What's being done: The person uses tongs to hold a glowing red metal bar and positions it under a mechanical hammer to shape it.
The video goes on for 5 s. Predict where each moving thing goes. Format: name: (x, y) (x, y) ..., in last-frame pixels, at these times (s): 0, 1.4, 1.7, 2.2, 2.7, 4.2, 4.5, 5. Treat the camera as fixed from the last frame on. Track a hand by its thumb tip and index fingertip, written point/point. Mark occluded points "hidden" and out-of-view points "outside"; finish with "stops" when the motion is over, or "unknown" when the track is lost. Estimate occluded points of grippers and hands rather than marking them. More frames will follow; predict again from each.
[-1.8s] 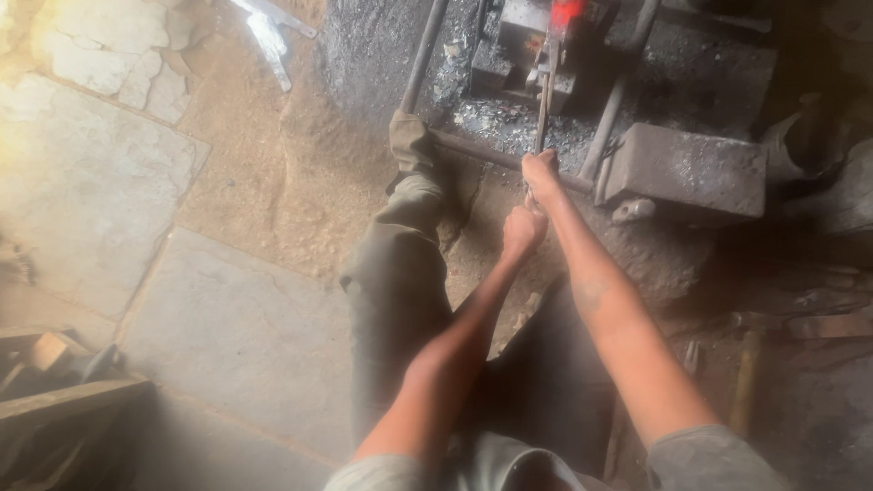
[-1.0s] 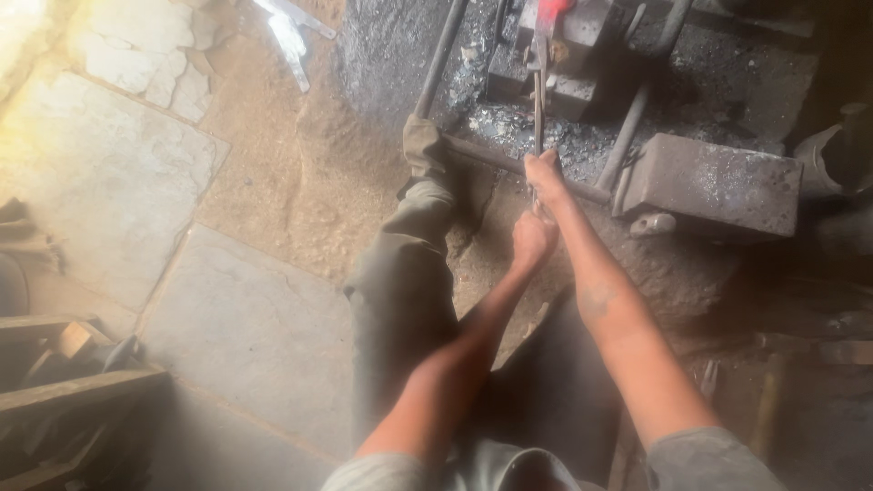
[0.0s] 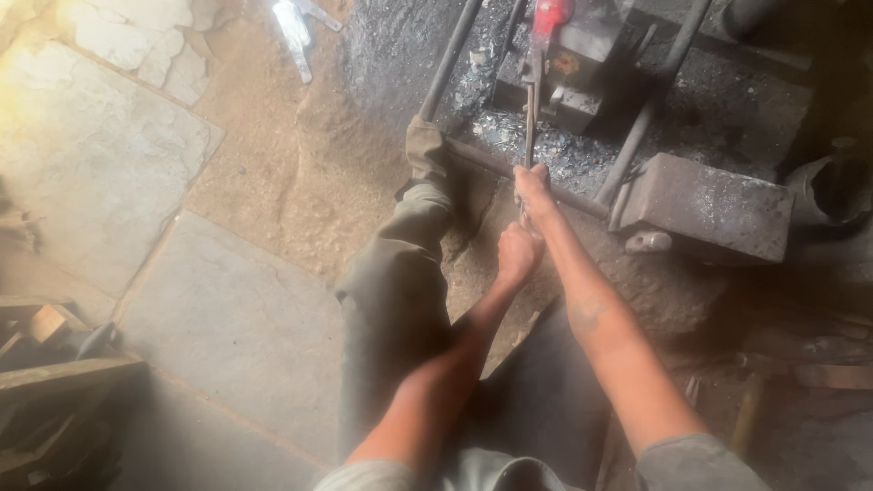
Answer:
long metal tongs: (531, 131) (542, 122) (540, 122) (541, 132) (538, 143) (533, 156) (527, 166) (525, 174)
red-hot flat metal bar: (548, 16) (556, 9) (549, 11) (559, 17) (558, 6) (571, 33) (570, 38) (575, 45)
left hand: (529, 218)/(526, 237) (540, 207)/(536, 228) (540, 202)/(535, 222) (528, 215)/(524, 235) (522, 230)/(517, 245) (497, 234)/(492, 249) (492, 239)/(488, 263) (488, 249)/(483, 271)
right hand: (518, 171)/(521, 185) (528, 159)/(529, 173) (529, 156)/(528, 168) (523, 166)/(523, 179) (520, 177)/(517, 189) (513, 180)/(510, 197) (492, 191)/(503, 204) (488, 200)/(500, 211)

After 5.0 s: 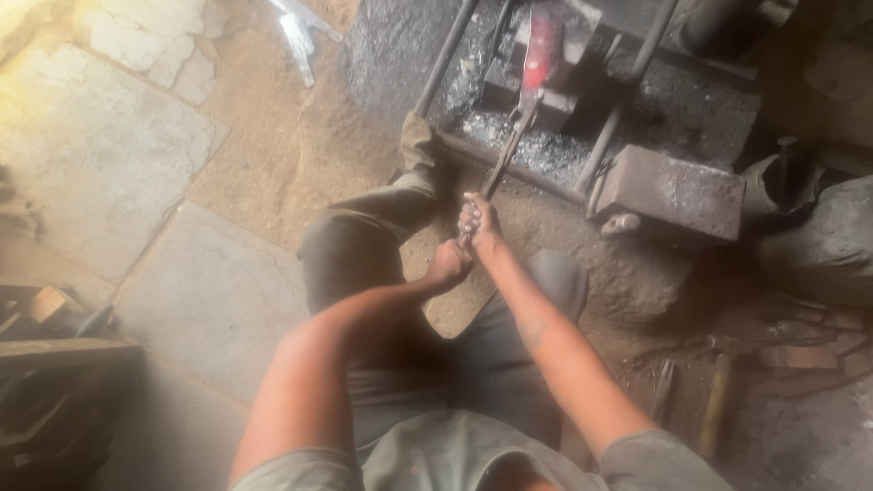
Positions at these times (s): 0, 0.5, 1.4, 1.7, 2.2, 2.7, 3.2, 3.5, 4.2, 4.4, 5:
long metal tongs: (501, 168) (497, 175) (486, 176) (486, 176) (499, 177) (511, 173) (523, 162) (526, 153) (536, 142) (535, 145) (526, 156)
red-hot flat metal bar: (542, 50) (536, 59) (527, 61) (531, 61) (552, 66) (562, 63) (572, 51) (581, 39) (589, 43) (585, 45) (570, 45)
left hand: (466, 238)/(462, 259) (461, 247)/(456, 266) (453, 251)/(450, 270) (452, 246)/(447, 268) (457, 248)/(449, 265) (467, 240)/(461, 253) (480, 229)/(473, 247) (488, 216)/(481, 234) (500, 200)/(491, 217) (500, 203)/(486, 220) (501, 221)/(497, 251)
right hand: (467, 193)/(478, 204) (462, 205)/(475, 216) (453, 207)/(461, 214) (454, 204)/(464, 212) (463, 203)/(470, 212) (473, 204)/(482, 212) (485, 191)/(491, 199) (492, 179)/(495, 185) (500, 167)/(506, 171) (502, 167)/(505, 173) (494, 187)/(501, 192)

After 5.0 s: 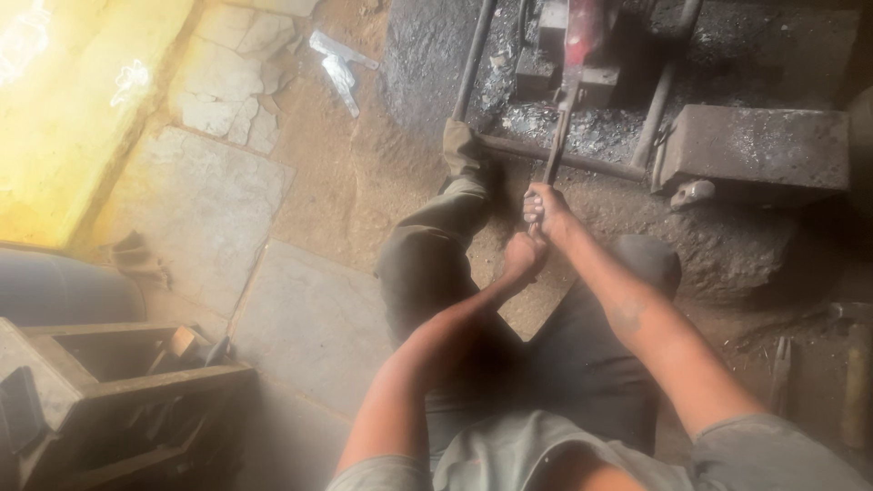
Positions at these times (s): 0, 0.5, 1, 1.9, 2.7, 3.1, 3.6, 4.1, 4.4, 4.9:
long metal tongs: (555, 151) (550, 136) (536, 166) (525, 168) (521, 163) (515, 148) (510, 135) (508, 130) (510, 124) (519, 126)
red-hot flat metal bar: (584, 29) (577, 29) (565, 58) (548, 58) (538, 58) (525, 50) (512, 51) (510, 47) (514, 45) (524, 41)
left hand: (537, 223)/(538, 254) (533, 205)/(535, 229) (516, 235)/(518, 263) (506, 239)/(507, 263) (502, 231)/(505, 258) (501, 217)/(504, 239) (498, 201)/(502, 223) (499, 196)/(504, 218) (499, 190)/(503, 211) (506, 192)/(506, 213)
right hand: (527, 188)/(535, 191) (523, 173)/(538, 177) (508, 199)/(513, 205) (499, 205)/(507, 210) (495, 197)/(502, 201) (493, 181)/(500, 185) (490, 169)/(502, 171) (491, 163)/(504, 166) (490, 158)/(502, 161) (497, 157)/(503, 161)

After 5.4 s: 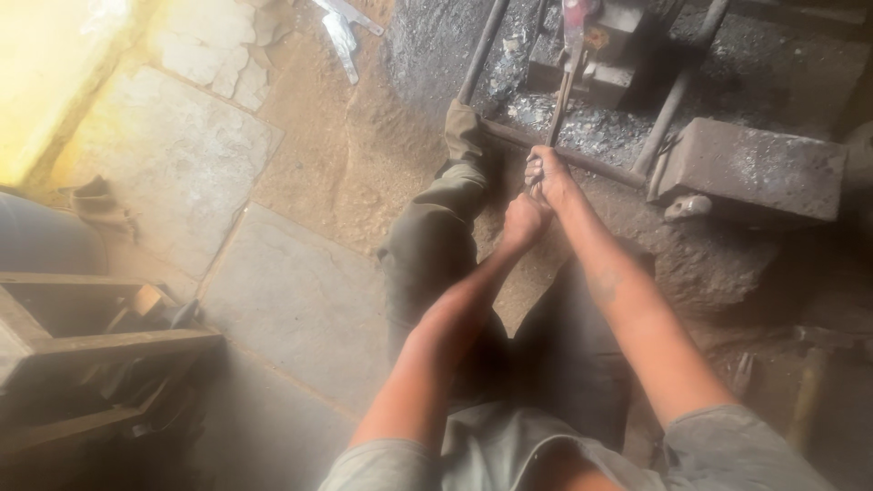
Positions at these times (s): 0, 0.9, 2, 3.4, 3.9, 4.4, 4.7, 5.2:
long metal tongs: (559, 116) (547, 101) (552, 106) (549, 127) (551, 137) (559, 146) stops
red-hot flat metal bar: (578, 15) outside outside (581, 34) (583, 29) (603, 28) stops
left hand: (541, 186)/(537, 207) (540, 186)/(536, 203) (537, 172)/(534, 195) (526, 199)/(521, 222) (522, 211)/(518, 233) (524, 218)/(519, 241) (526, 220)/(522, 242) (530, 228)/(523, 244)
right hand: (531, 151)/(539, 156) (544, 120)/(540, 144) (537, 119)/(542, 135) (525, 147)/(532, 161) (524, 160)/(531, 175) (530, 165)/(537, 180) (532, 165)/(538, 180) (532, 170)/(542, 190)

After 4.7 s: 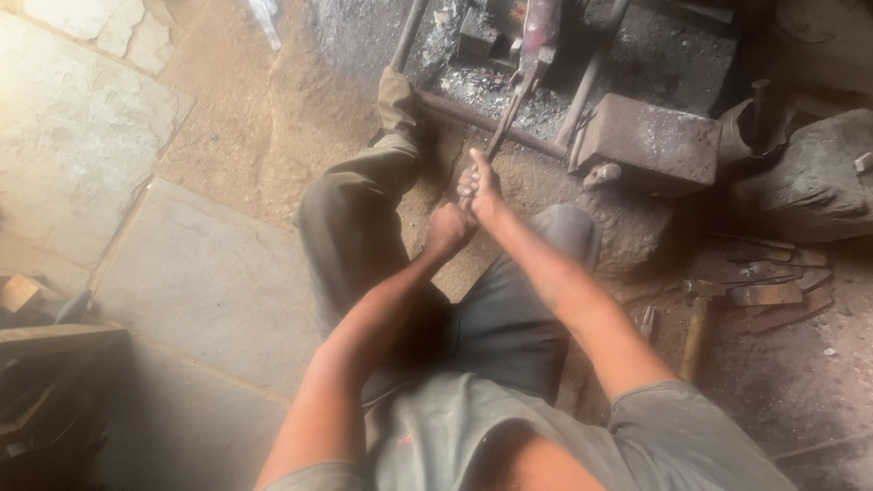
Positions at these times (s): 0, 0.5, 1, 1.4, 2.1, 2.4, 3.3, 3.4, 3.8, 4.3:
long metal tongs: (498, 134) (499, 132) (514, 151) (526, 168) (513, 124) (513, 118) (510, 103) (508, 104) (514, 105) (588, 200)
red-hot flat metal bar: (540, 25) (534, 22) hidden hidden (557, 19) (554, 18) (548, 7) (545, 9) (553, 2) (642, 112)
left hand: (468, 203)/(463, 225) (471, 212)/(463, 228) (489, 222)/(481, 232) (498, 231)/(487, 232) (482, 187)/(473, 206) (482, 179)/(472, 198) (482, 167)/(475, 188) (482, 167)/(476, 189) (489, 171)/(482, 191) (571, 261)/(566, 273)
right hand: (473, 150)/(478, 165) (472, 156)/(481, 175) (498, 171)/(507, 186) (493, 171)/(504, 190) (485, 143)/(490, 153) (485, 136)/(490, 147) (483, 123)/(490, 136) (481, 123)/(489, 136) (487, 129)/(496, 139) (577, 200)/(578, 219)

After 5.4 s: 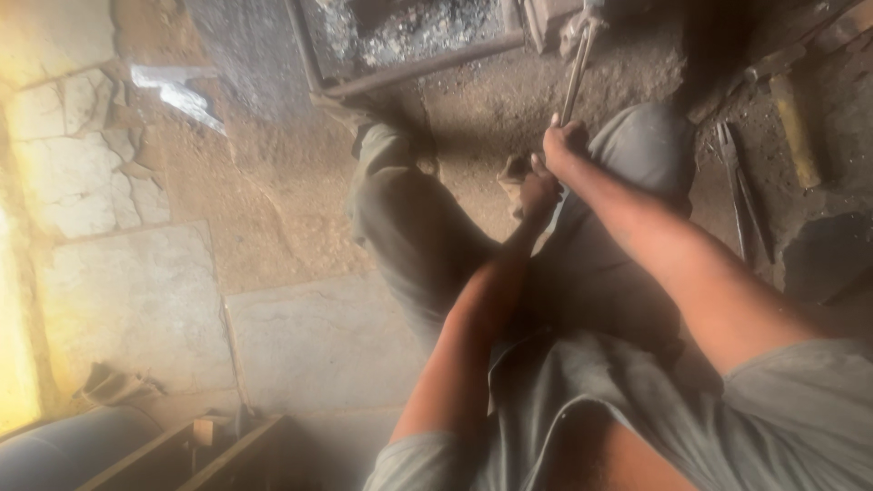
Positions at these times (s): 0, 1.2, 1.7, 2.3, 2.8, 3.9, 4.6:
long metal tongs: (569, 98) (591, 91) (537, 45) (407, 95) (399, 112) (396, 126) (392, 130)
red-hot flat metal bar: (595, 5) hidden outside outside outside outside (286, 7)
left hand: (538, 158)/(550, 182) (561, 163)/(552, 162) (534, 151)/(528, 168) (442, 181)/(455, 191) (441, 199)/(458, 213) (446, 203)/(461, 218) (441, 205)/(456, 220)
right hand: (556, 118)/(565, 132) (573, 107)/(581, 121) (538, 68)/(525, 88) (415, 101)/(425, 127) (403, 122)/(420, 147) (395, 151)/(415, 158) (391, 152)/(411, 159)

